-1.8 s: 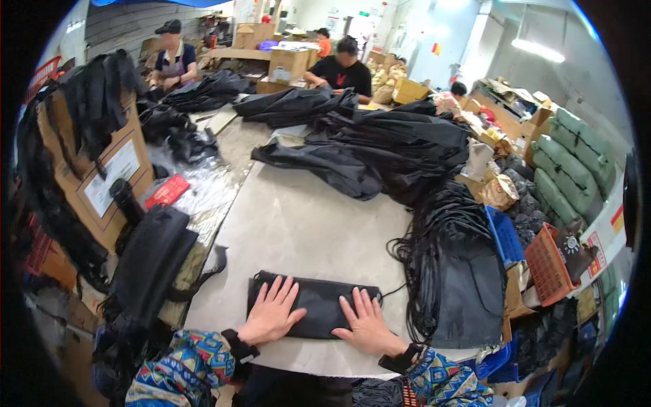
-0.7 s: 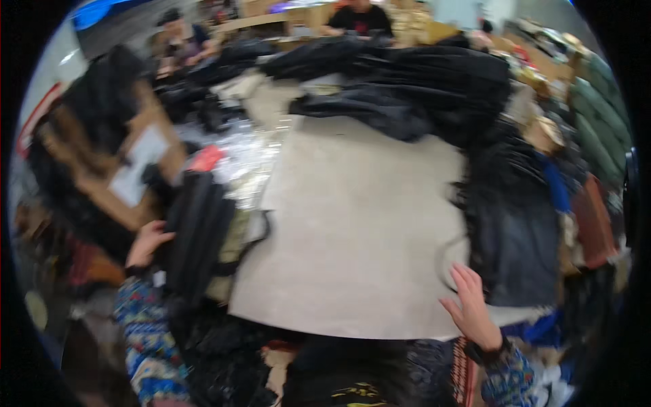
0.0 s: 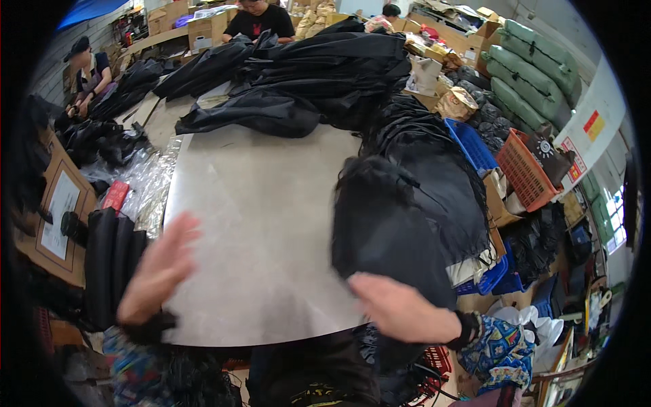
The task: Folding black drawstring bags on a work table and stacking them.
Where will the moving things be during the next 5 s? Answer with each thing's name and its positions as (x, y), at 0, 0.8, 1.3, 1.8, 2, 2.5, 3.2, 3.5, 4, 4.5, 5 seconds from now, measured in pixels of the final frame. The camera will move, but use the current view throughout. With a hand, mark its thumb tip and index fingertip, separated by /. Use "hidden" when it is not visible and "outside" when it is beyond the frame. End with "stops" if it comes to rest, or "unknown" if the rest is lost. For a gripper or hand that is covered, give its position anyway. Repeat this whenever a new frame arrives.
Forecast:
black drawstring bag: (389, 244) (266, 288) (274, 281) (252, 278) (251, 280) (261, 266) (262, 265) (266, 265) (269, 287) (268, 289) (264, 291)
left hand: (194, 265)/(187, 215) outside (260, 287)/(273, 266) (239, 292)/(255, 274) (242, 278)/(257, 256) (241, 288)/(233, 256) (241, 267)/(229, 259) (200, 233)/(198, 224) (261, 264)/(269, 232) (243, 255)/(271, 226) (262, 304)/(289, 287)
right hand: (359, 311)/(354, 282) (245, 248)/(248, 211) (298, 227)/(310, 188) (446, 170)/(425, 153) (396, 171)/(378, 158) (313, 262)/(329, 250) (289, 243)/(293, 241) (320, 205)/(325, 196) (340, 208)/(338, 203) (292, 277)/(281, 268) (366, 324)/(332, 309)

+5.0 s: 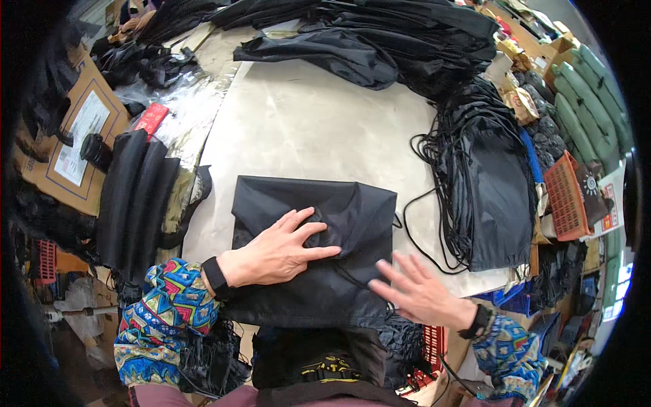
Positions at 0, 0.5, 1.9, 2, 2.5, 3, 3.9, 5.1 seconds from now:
black drawstring bag: (313, 249) (310, 231) (124, 166) (109, 185) (119, 196) (123, 191) (130, 194) (124, 180)
black drawstring bag: (496, 198) (496, 198) (496, 198) (496, 198) (496, 198) (496, 198) (496, 198) (492, 185)
left hand: (303, 261)/(339, 249) (251, 198)/(274, 205) (96, 162)/(102, 161) (90, 183)/(96, 184) (111, 198)/(117, 192) (111, 190)/(110, 179) (135, 205)/(124, 185) (122, 206)/(109, 184)
right hand: (403, 306)/(376, 283) (380, 224)/(370, 225) (380, 220)/(374, 216) (323, 236)/(317, 235) (153, 229)/(163, 234) (138, 235)/(148, 239) (138, 203)/(135, 181) (504, 190)/(512, 204)

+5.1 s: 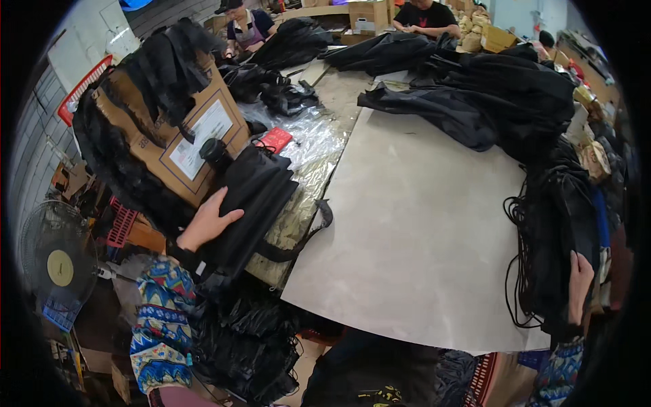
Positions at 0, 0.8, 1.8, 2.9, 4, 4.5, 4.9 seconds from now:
black drawstring bag: (565, 249) (425, 261) (437, 270) (426, 267) (414, 264) (414, 282) (412, 278)
left hand: (240, 209)/(228, 186) (348, 224)/(331, 183) (397, 304)/(403, 310) (398, 244)/(401, 238) (372, 209)/(362, 199) (397, 230)/(401, 202) (412, 214)/(423, 195)
right hand: (574, 254)/(578, 269) (412, 302)/(422, 268) (403, 254)/(414, 221) (559, 250)/(563, 254) (469, 232)/(469, 230) (472, 227)/(466, 225) (441, 282)/(418, 262)

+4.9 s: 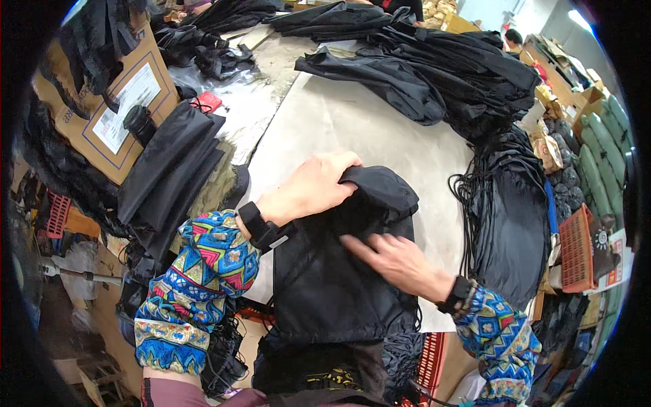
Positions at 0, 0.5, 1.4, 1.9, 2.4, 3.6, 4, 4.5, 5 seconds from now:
black drawstring bag: (346, 254) (348, 266) (351, 249) (351, 233) (343, 237) (247, 193) (157, 159) (148, 166) (147, 171)
left hand: (344, 183)/(356, 163) (322, 251)/(353, 238) (334, 270)/(363, 250) (296, 222)/(296, 218) (352, 270)/(359, 236) (219, 184)/(218, 176) (126, 170)/(130, 173) (129, 178)/(128, 182) (125, 180)/(123, 167)
right hand: (379, 258)/(352, 237) (383, 258)/(372, 243) (401, 271)/(392, 256) (399, 218)/(398, 226) (392, 213)/(400, 212) (385, 256)/(391, 214) (232, 233)/(235, 233) (162, 223)/(170, 224) (172, 248)/(180, 249)

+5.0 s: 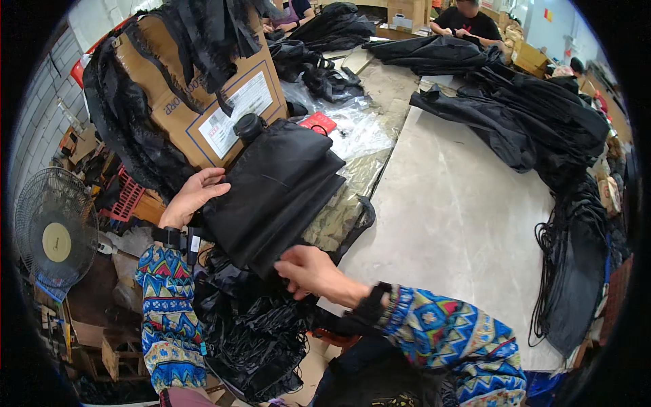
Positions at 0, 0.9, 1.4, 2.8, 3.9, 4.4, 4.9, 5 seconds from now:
black drawstring bag: (264, 185) (253, 178) stops
black drawstring bag: (577, 280) (570, 296) (550, 326) (505, 294) (475, 275) (462, 267) (463, 264) (461, 262)
left hand: (227, 187)/(222, 173) (419, 238)/(426, 204) (533, 273)/(538, 254) (379, 359)/(362, 378) (448, 266)/(451, 238) (448, 276)/(441, 268) (453, 270)/(445, 265) (458, 256)/(449, 251)
right hand: (280, 265)/(283, 267) (537, 312)/(541, 305) (529, 345)/(543, 329) (454, 269)/(457, 222) (516, 258)/(513, 248) (468, 266)/(469, 267) (466, 287)/(473, 285) (465, 282)/(473, 281)

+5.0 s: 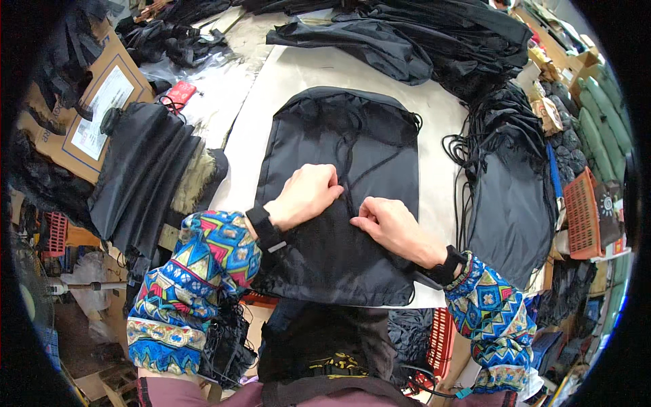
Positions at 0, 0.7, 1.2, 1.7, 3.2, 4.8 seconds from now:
black drawstring bag: (339, 195) (333, 224) (339, 228) (338, 205) (127, 134) (124, 159)
left hand: (342, 190)/(331, 186) (254, 134)/(263, 131) (332, 236)/(352, 216) (325, 208)/(341, 193) (103, 134)/(105, 130) (116, 170)/(108, 160)
right hand: (358, 218)/(370, 214) (420, 163)/(411, 161) (433, 283)/(409, 240) (398, 219)/(390, 210) (413, 194)/(408, 194) (488, 213)/(502, 199)

